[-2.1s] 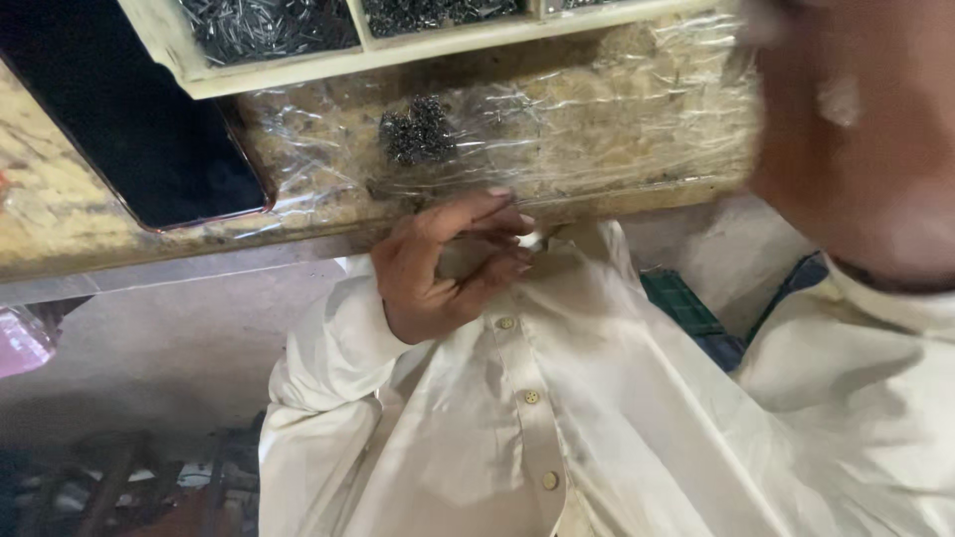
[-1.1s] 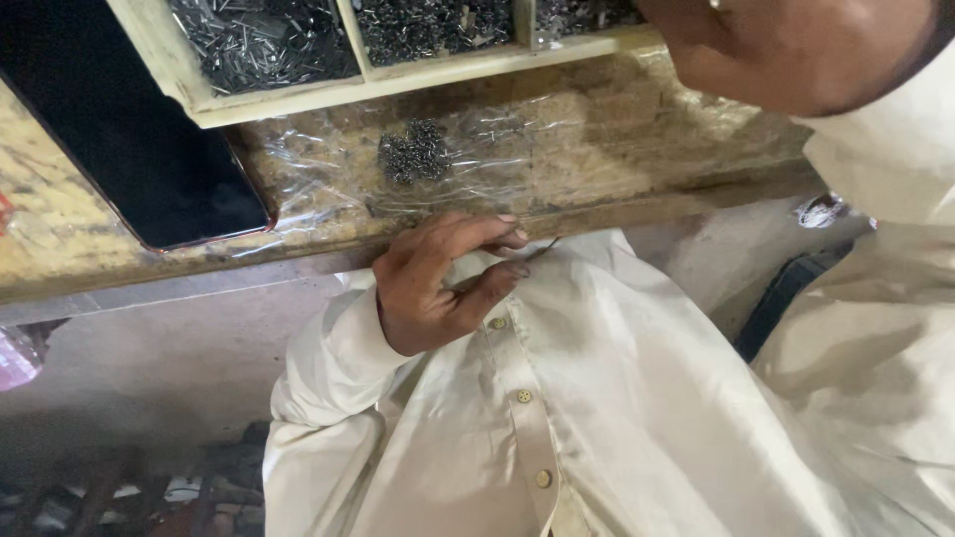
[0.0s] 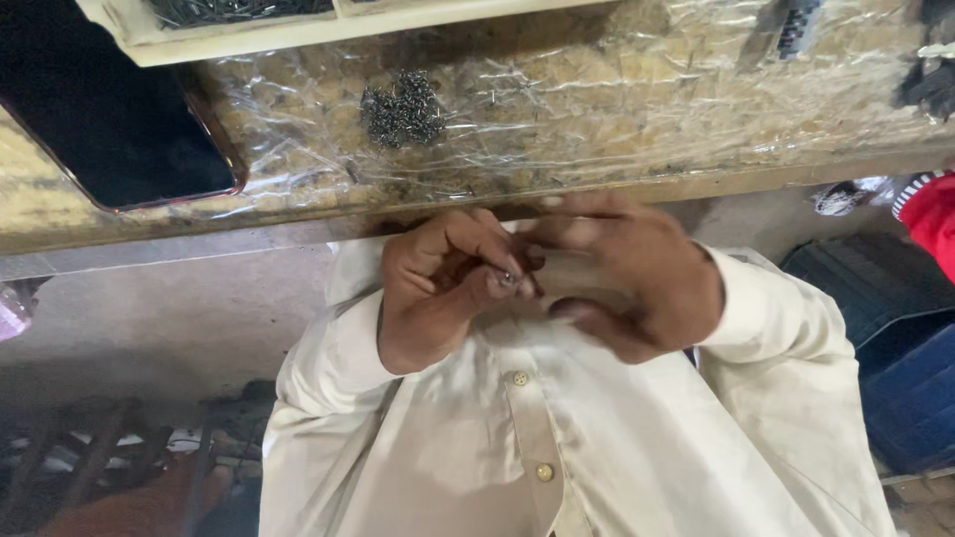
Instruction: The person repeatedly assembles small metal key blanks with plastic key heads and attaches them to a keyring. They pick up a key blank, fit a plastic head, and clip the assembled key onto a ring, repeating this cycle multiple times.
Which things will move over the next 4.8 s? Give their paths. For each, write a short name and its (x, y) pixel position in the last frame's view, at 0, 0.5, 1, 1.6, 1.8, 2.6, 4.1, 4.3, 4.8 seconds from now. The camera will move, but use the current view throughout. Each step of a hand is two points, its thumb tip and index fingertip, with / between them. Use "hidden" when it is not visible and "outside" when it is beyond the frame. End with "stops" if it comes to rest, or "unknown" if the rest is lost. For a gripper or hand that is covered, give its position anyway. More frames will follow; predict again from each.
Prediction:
small metal lock core: (507, 279) (473, 303) (470, 283) (462, 247) (464, 260) (472, 253) (476, 208) (478, 216) (441, 222)
left hand: (502, 288)/(505, 279) (463, 296)/(477, 298) (469, 280)/(469, 267) (457, 243)/(463, 235) (453, 255)/(461, 251) (472, 253)/(476, 248) (471, 215)/(464, 204) (473, 211)/(469, 203) (438, 217)/(440, 203)
right hand: (577, 280)/(570, 251) (597, 158)/(579, 115) (564, 168)/(574, 163) (595, 156)/(609, 148) (609, 167)/(626, 157) (558, 242)/(563, 223) outside outside (495, 166)/(454, 173)

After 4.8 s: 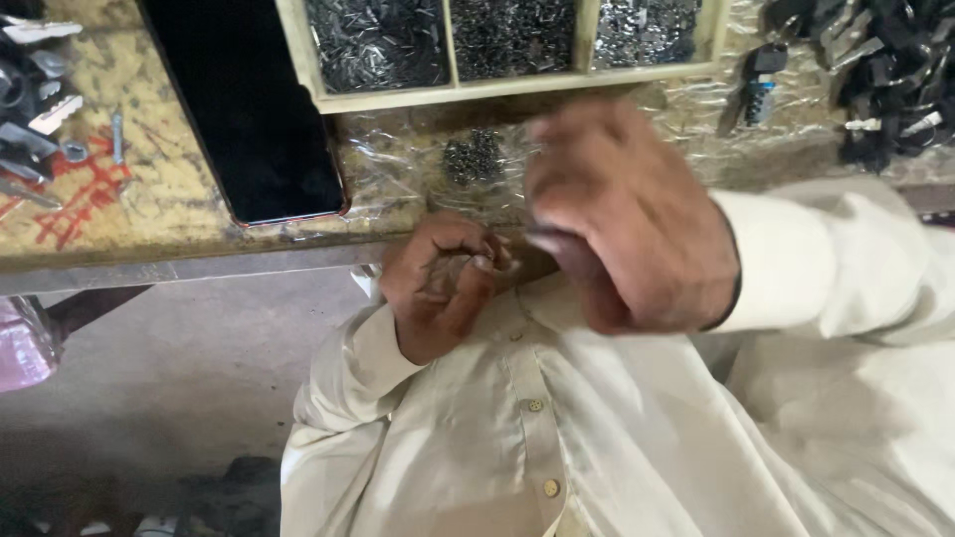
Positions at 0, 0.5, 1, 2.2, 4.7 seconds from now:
small metal lock core: (485, 258) (529, 258) (508, 245) (562, 284) (531, 253)
left hand: (482, 254)/(486, 241) (526, 252)/(526, 250) (500, 237)/(503, 235) (548, 276)/(551, 275) (524, 261)/(524, 247)
right hand: (546, 200)/(528, 196) (622, 218)/(630, 214) (580, 229)/(582, 216) (610, 275)/(628, 274) (565, 110)/(569, 87)

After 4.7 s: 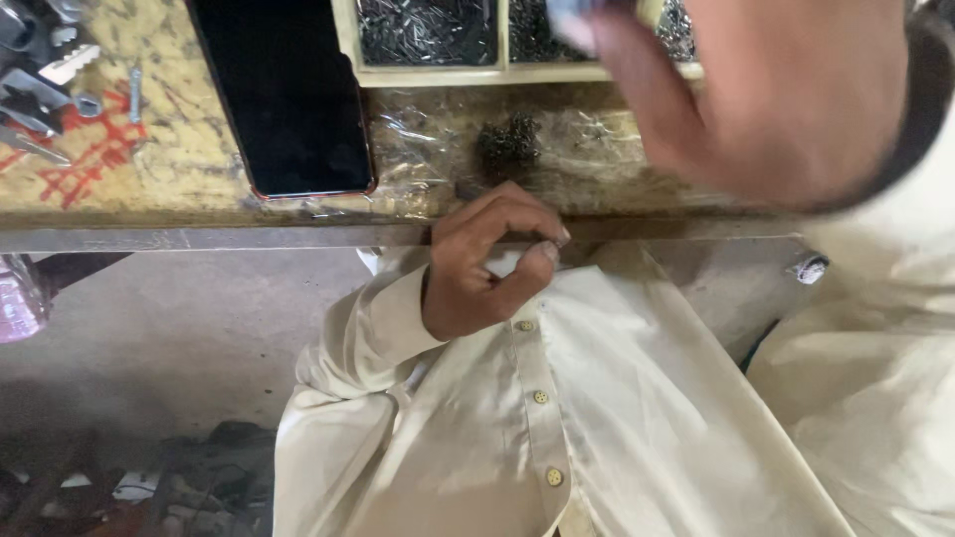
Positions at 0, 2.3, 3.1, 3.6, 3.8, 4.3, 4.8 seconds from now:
grey metal lock barrel: (571, 18) (553, 259) (559, 281) (585, 328) (559, 292) (548, 255) (537, 246)
blue lock cap: hidden (748, 10) (572, 278) (606, 335) (574, 293) (564, 257) (552, 247)
left hand: (544, 252)/(546, 237) (539, 271)/(547, 256) (549, 272)/(552, 252) (590, 346)/(601, 318) (580, 312)/(591, 286) (568, 263)/(565, 239) (558, 256)/(555, 231)
right hand: (611, 101)/(624, 77) (741, 97)/(727, 44) (580, 290)/(601, 259) (609, 338)/(633, 325) (686, 252)/(714, 220) (833, 160)/(834, 118) (810, 114)/(839, 86)

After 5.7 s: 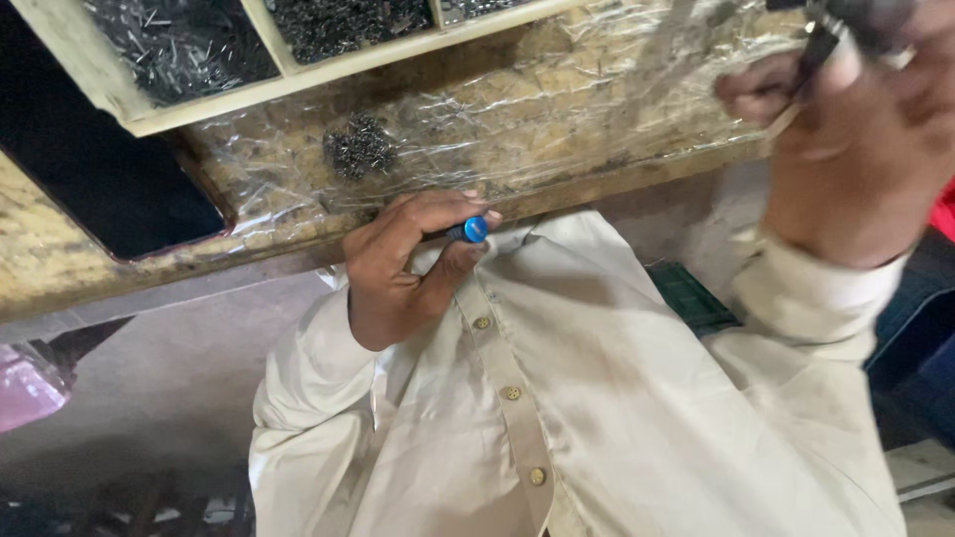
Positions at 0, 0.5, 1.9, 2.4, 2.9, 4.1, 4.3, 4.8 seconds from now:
grey metal lock barrel: (458, 231) (486, 243) hidden hidden hidden hidden hidden hidden
blue lock cap: (475, 228) (497, 242) hidden hidden hidden hidden hidden hidden
bunch of black-headed keys with blue-capped lock: (843, 33) (541, 178) hidden hidden hidden hidden hidden hidden
small metal lock core: hidden hidden hidden hidden hidden (470, 314) (449, 285) (449, 280)
left hand: (485, 236)/(475, 210) (491, 249)/(475, 223) (498, 261)/(465, 195) (507, 265)/(474, 199) (496, 265)/(479, 201) (459, 317)/(467, 311) (450, 281)/(454, 270) (445, 274)/(444, 265)
right hand: (813, 70)/(828, 45) (546, 250)/(555, 206) outside outside (574, 51)/(582, 3) (558, 169)/(562, 164) (529, 165)/(539, 157) (543, 218)/(537, 202)

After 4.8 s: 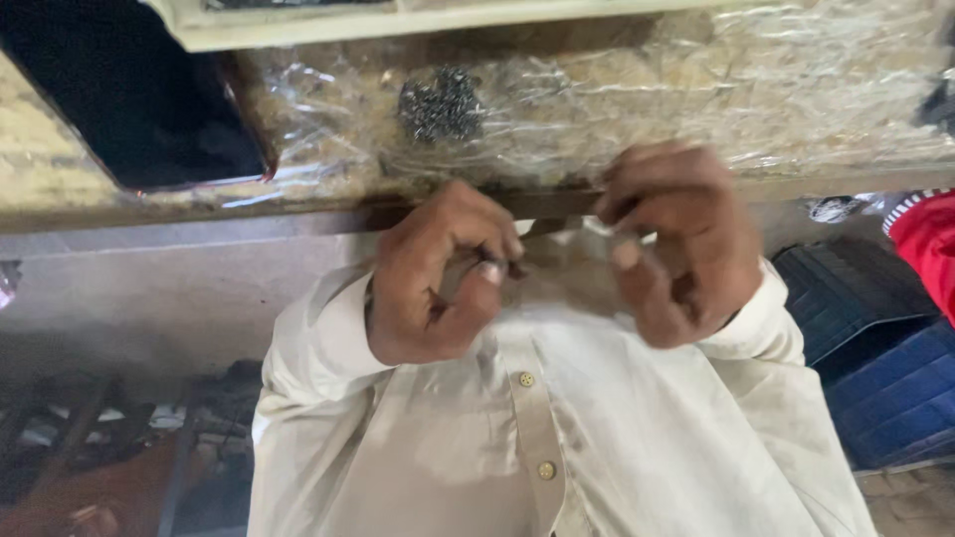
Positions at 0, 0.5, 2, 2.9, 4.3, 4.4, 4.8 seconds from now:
small metal lock core: (495, 264) (532, 258) (502, 210) (537, 232) (522, 206) (514, 221) (519, 256)
grey metal lock barrel: hidden hidden hidden hidden hidden outside (551, 239)
left hand: (490, 257)/(494, 247) (522, 265)/(518, 253) (496, 206)/(488, 190) (523, 232)/(520, 236) (513, 211)/(510, 197) (510, 223)/(502, 214) (506, 255)/(513, 253)
right hand: (616, 219)/(618, 203) (563, 257)/(570, 244) outside (580, 237)/(579, 237) unknown

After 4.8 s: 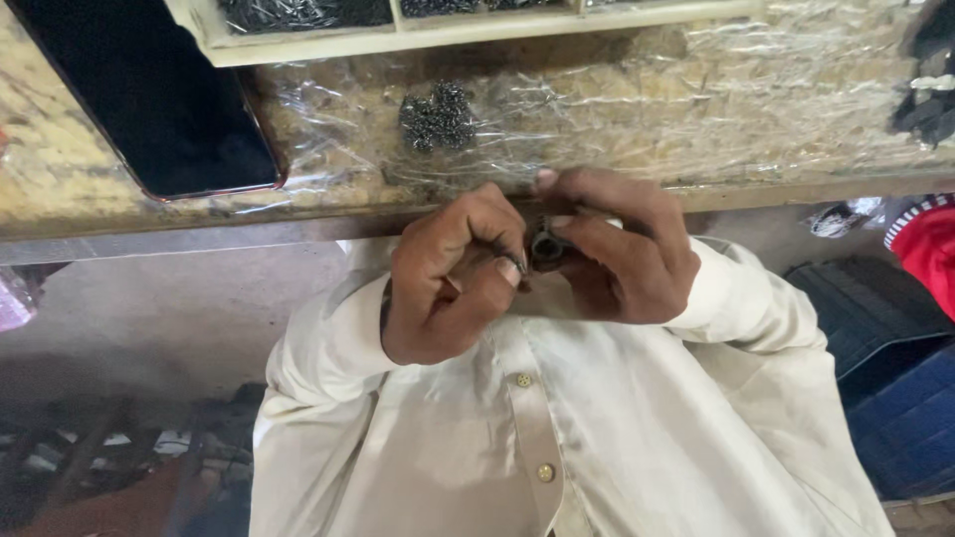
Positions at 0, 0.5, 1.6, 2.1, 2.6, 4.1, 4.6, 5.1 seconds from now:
grey metal lock barrel: (546, 248) (553, 270) (529, 222) (534, 227) (535, 230) (509, 246) (514, 230) (515, 223)
blue lock cap: hidden hidden hidden hidden hidden (524, 248) (530, 231) (532, 227)
left hand: (502, 262)/(508, 260) (511, 280)/(509, 271) (529, 238)/(529, 230) (535, 230)/(531, 224) (527, 231)/(530, 221) (523, 255)/(525, 224) (529, 237)/(530, 207) (533, 235)/(535, 202)
right hand: (551, 259)/(587, 222) (572, 271)/(554, 234) outside unknown

